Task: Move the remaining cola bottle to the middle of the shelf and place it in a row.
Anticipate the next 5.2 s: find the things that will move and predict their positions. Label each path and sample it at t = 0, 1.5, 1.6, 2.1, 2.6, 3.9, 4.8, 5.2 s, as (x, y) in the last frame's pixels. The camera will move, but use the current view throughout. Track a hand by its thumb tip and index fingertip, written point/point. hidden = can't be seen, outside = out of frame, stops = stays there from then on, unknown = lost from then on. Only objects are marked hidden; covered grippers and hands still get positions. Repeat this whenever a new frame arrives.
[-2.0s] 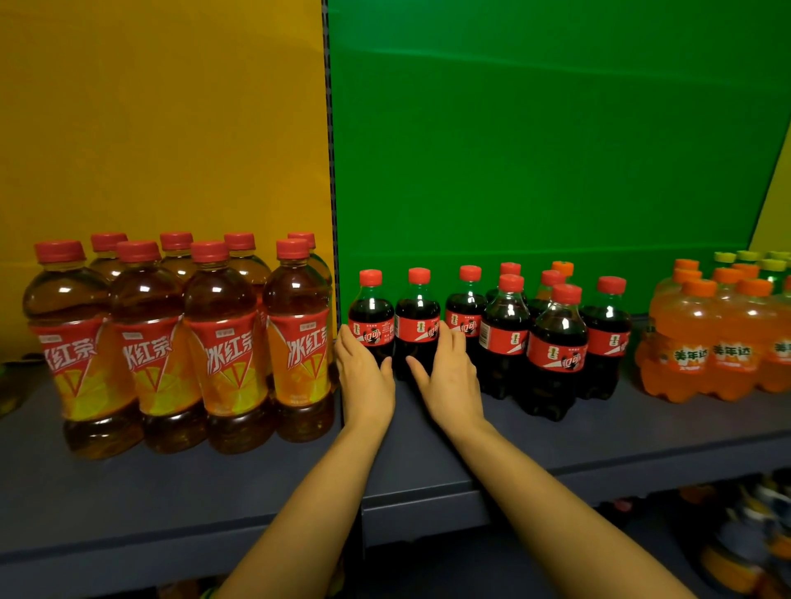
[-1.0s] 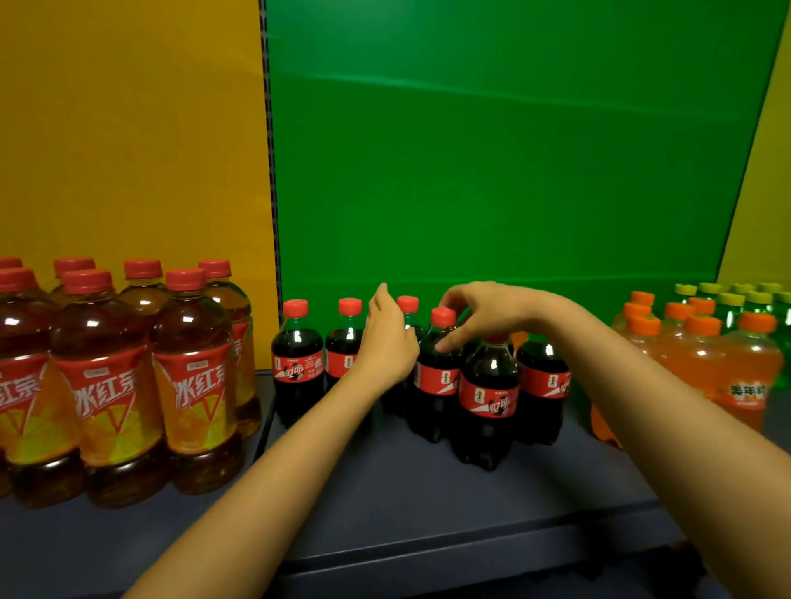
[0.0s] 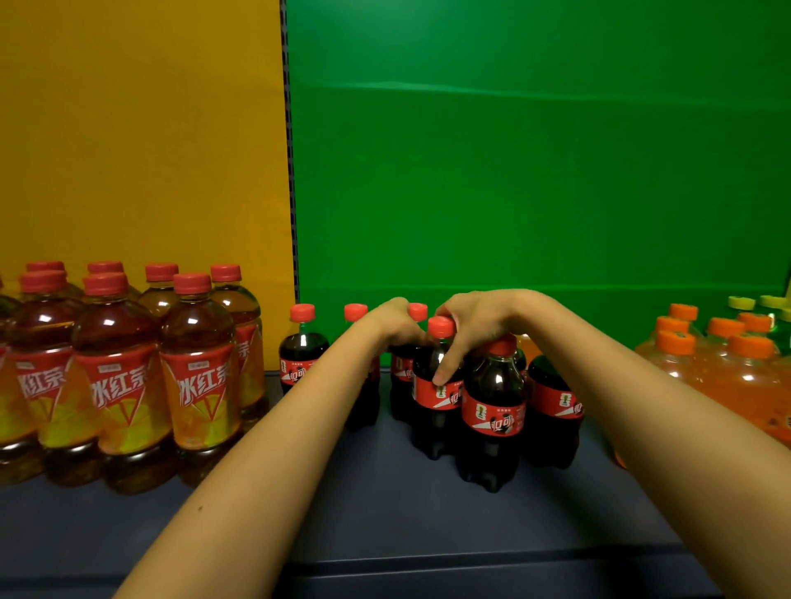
small cola bottle with red cap: (407, 364) (292, 402) stops
small cola bottle with red cap: (438, 388) (347, 404) (349, 401) stops
small cola bottle with red cap: (493, 413) (493, 413) (493, 413) (493, 413) (493, 413) (426, 371) (417, 355) (418, 356)
left hand: (432, 339)/(414, 321) (311, 436)/(279, 375) (314, 436)/(278, 375) (317, 433)/(275, 364) (331, 439)/(325, 395) (450, 391)/(401, 347) (435, 374)/(392, 344) (434, 376)/(381, 340)
right hand: (436, 382)/(436, 350) (340, 432)/(365, 384) (343, 427)/(367, 381) (342, 438)/(372, 374) (433, 434)/(427, 400) (458, 343)/(456, 316) (464, 343)/(463, 321) (452, 328)/(458, 305)

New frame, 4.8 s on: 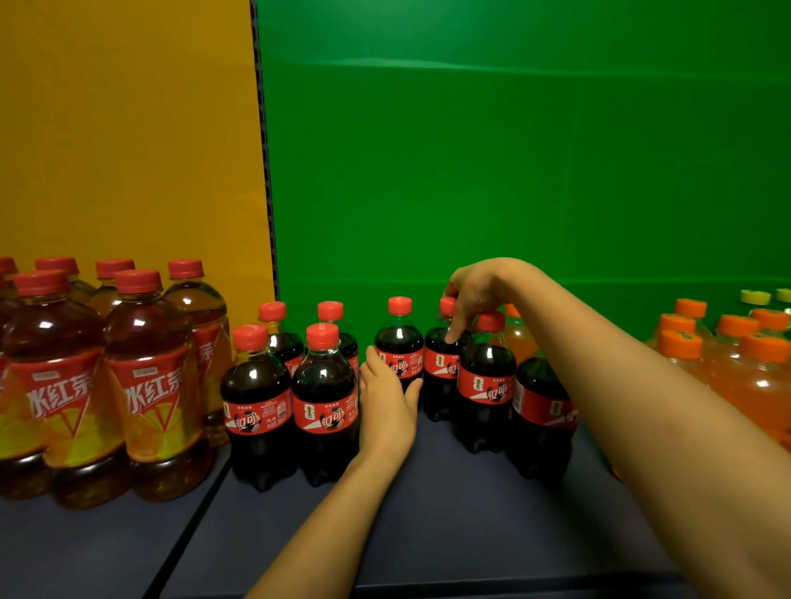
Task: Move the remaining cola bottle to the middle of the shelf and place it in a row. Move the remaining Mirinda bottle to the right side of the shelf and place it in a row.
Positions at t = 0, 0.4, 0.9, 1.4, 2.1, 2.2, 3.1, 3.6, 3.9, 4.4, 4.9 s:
small cola bottle with red cap: (486, 383) (486, 383) (486, 383) (476, 389) (409, 405) (408, 404) stops
small cola bottle with red cap: (544, 408) (544, 408) (544, 408) (547, 403) (473, 400) (472, 400) (463, 400) stops
orange Mirinda bottle: (518, 338) (518, 338) (518, 338) (518, 338) (518, 338) (518, 338) (518, 338) (518, 338) (518, 338) (519, 358) (520, 358)
orange Mirinda bottle: (675, 364) (675, 364) (675, 364) (675, 364) (675, 364) (675, 364) (675, 364) (675, 364) (675, 364) (588, 376) (564, 356)
left hand: (418, 376)/(373, 344) (416, 379)/(359, 340) (496, 416)/(447, 352) (498, 422)/(454, 372) (432, 435)/(382, 370) (431, 434)/(379, 370) (420, 435)/(408, 383) (569, 444)/(567, 418) (569, 408)/(519, 350) (542, 392)/(484, 354) (535, 392)/(498, 366)
right hand: (447, 343)/(449, 318) (435, 328)/(444, 302) (547, 347)/(564, 303) (522, 440)/(562, 379) (443, 434)/(477, 371) (447, 436)/(478, 372) (485, 420)/(502, 376) (651, 451)/(711, 401) (619, 444)/(685, 380) (565, 409)/(604, 363) (543, 384)/(582, 351)

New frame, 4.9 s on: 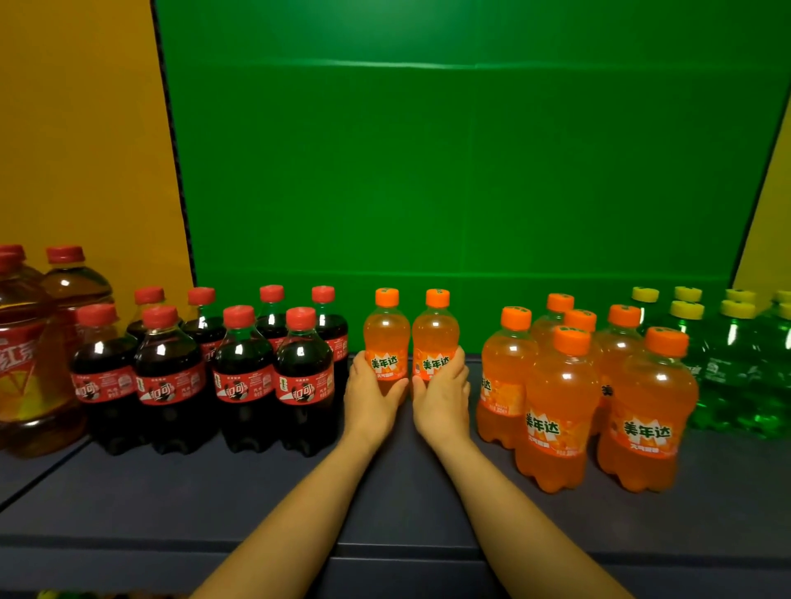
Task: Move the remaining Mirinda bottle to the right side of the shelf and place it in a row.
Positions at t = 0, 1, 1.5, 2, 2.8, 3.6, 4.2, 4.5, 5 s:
orange Mirinda bottle: (387, 346) (386, 328) stops
orange Mirinda bottle: (435, 346) (434, 327) stops
orange Mirinda bottle: (507, 377) (508, 375) (476, 385) (394, 380) (383, 375) stops
orange Mirinda bottle: (560, 411) (560, 411) (546, 409) (458, 374) (440, 376) stops
orange Mirinda bottle: (587, 340) (587, 340) (587, 340) (587, 340) (587, 340) (570, 381) (510, 358) (503, 351) (512, 343)
orange Mirinda bottle: (550, 326) (550, 326) (550, 326) (550, 326) (550, 326) (550, 326) (571, 355) (565, 353) (565, 351)
left hand: (406, 380)/(377, 354) (524, 416)/(494, 357) (496, 424)/(466, 372) (417, 412)/(378, 372) (419, 402)/(353, 348) (585, 403)/(538, 342) (529, 370)/(482, 325) (519, 363)/(472, 321) (536, 365)/(488, 313)
right hand: (415, 372)/(461, 342) (553, 422)/(600, 383) (511, 443)/(563, 395) (433, 409)/(460, 362) (418, 411)/(451, 360) (595, 267)/(578, 255) (546, 327)/(547, 311) (542, 338)/(537, 316) (550, 314)/(545, 290)

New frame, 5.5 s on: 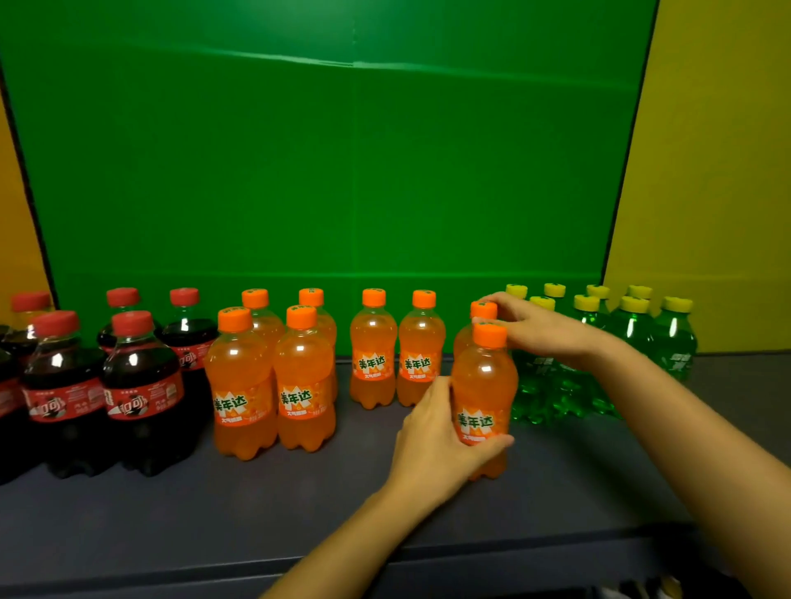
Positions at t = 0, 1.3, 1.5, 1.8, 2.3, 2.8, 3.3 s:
orange Mirinda bottle: (320, 326) (320, 326) (320, 326) (320, 326) (317, 324) (311, 325) (295, 327)
orange Mirinda bottle: (241, 385) (241, 385) (240, 383) (247, 383) (253, 379) stops
orange Mirinda bottle: (470, 340) (436, 378) (434, 377) (436, 377) (435, 376) (428, 376) (423, 377)
orange Mirinda bottle: (483, 400) (381, 374) stops
left hand: (520, 441)/(473, 384) (355, 402)/(331, 370) (274, 380)/(201, 346) (292, 388)/(223, 346) (290, 387)/(263, 345) (298, 385)/(270, 347) (292, 409)/(240, 335)
right hand: (470, 322)/(466, 310) (411, 406)/(440, 350) (406, 404)/(438, 349) (411, 398)/(436, 344) (395, 398)/(423, 345) (394, 395)/(418, 341) (415, 396)/(458, 332)

